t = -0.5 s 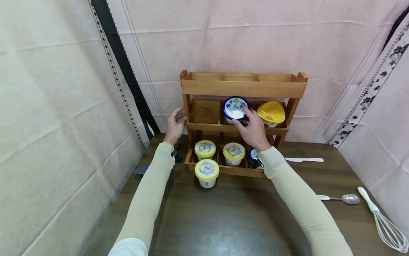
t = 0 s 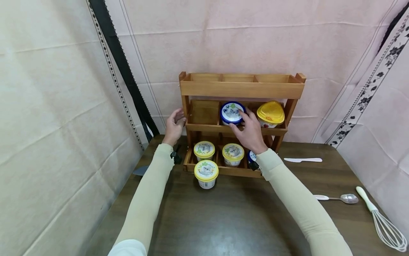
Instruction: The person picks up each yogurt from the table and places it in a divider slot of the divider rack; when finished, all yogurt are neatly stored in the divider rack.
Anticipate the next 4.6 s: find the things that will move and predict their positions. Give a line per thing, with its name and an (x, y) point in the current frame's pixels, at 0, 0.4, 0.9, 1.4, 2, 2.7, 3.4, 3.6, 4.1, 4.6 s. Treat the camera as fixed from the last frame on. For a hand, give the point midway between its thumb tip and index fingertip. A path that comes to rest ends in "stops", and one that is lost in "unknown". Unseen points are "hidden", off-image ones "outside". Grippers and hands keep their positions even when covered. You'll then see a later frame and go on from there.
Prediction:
yogurt cup with yellow-rimmed lid: (206, 174) (206, 174) (206, 174) (206, 174) (206, 174) (206, 174) (206, 172) (205, 168) (203, 154) (201, 135)
right hand: (233, 117) (235, 121) (235, 137) (221, 158) (212, 168) (206, 174) (207, 172) (206, 169) (204, 154) (202, 135)

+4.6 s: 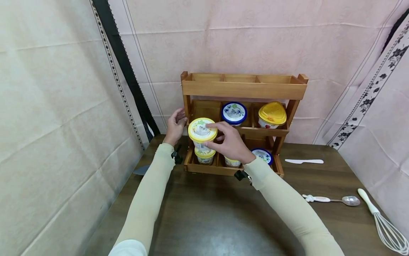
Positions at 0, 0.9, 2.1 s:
yogurt cup with yellow-rimmed lid: (203, 134) (202, 111) (202, 113)
right hand: (203, 135) (202, 110) (201, 115)

